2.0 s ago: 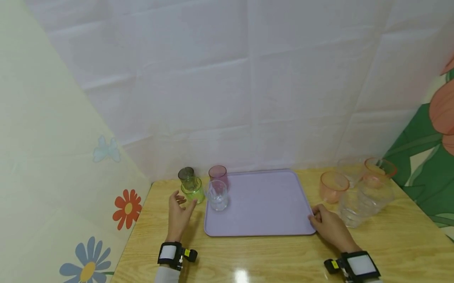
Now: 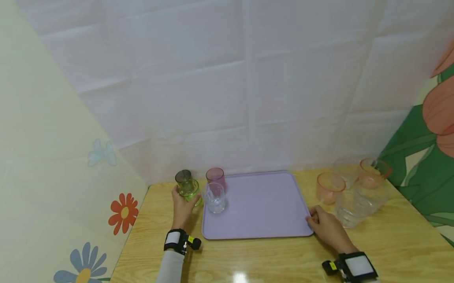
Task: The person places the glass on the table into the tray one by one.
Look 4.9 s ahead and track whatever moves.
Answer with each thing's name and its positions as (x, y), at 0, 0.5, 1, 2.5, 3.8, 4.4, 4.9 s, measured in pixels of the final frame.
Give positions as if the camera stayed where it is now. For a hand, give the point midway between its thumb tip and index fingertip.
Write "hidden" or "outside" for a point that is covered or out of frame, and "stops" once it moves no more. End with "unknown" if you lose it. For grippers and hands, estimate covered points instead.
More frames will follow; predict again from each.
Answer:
green glass: (190, 192) (190, 192) (188, 193) (191, 203) (195, 211) (200, 214) (207, 218)

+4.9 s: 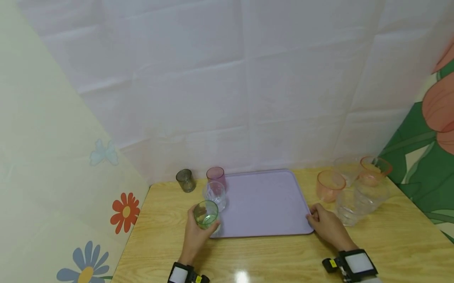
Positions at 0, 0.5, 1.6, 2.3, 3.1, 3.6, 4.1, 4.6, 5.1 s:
left hand: (218, 213) (220, 214) (220, 215) (218, 215) (204, 205) (199, 199) (197, 194) (195, 189) (193, 187)

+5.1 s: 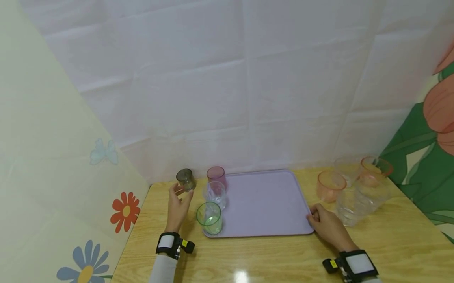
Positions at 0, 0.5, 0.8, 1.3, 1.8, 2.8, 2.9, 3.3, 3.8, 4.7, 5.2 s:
left hand: (193, 187) (191, 186) (191, 184) (190, 182) (189, 180) (191, 178) (191, 178) (192, 178) (194, 179) stops

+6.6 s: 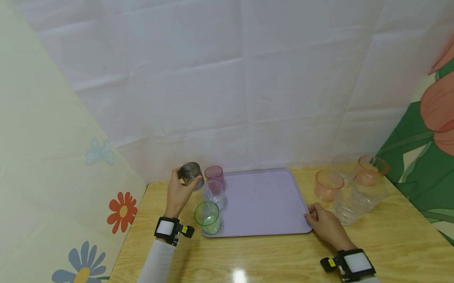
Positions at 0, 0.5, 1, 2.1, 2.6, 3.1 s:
dark gray glass: (192, 175) (199, 174) (210, 172) (229, 172) (237, 173) (241, 174)
left hand: (202, 173) (210, 172) (221, 171) (240, 169) (247, 171) (252, 172)

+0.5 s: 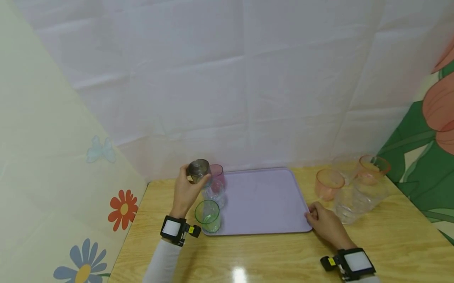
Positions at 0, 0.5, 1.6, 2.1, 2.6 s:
dark gray glass: (200, 172) (211, 171) (230, 170) (238, 172) (241, 173)
left hand: (211, 171) (221, 170) (240, 168) (248, 170) (252, 171)

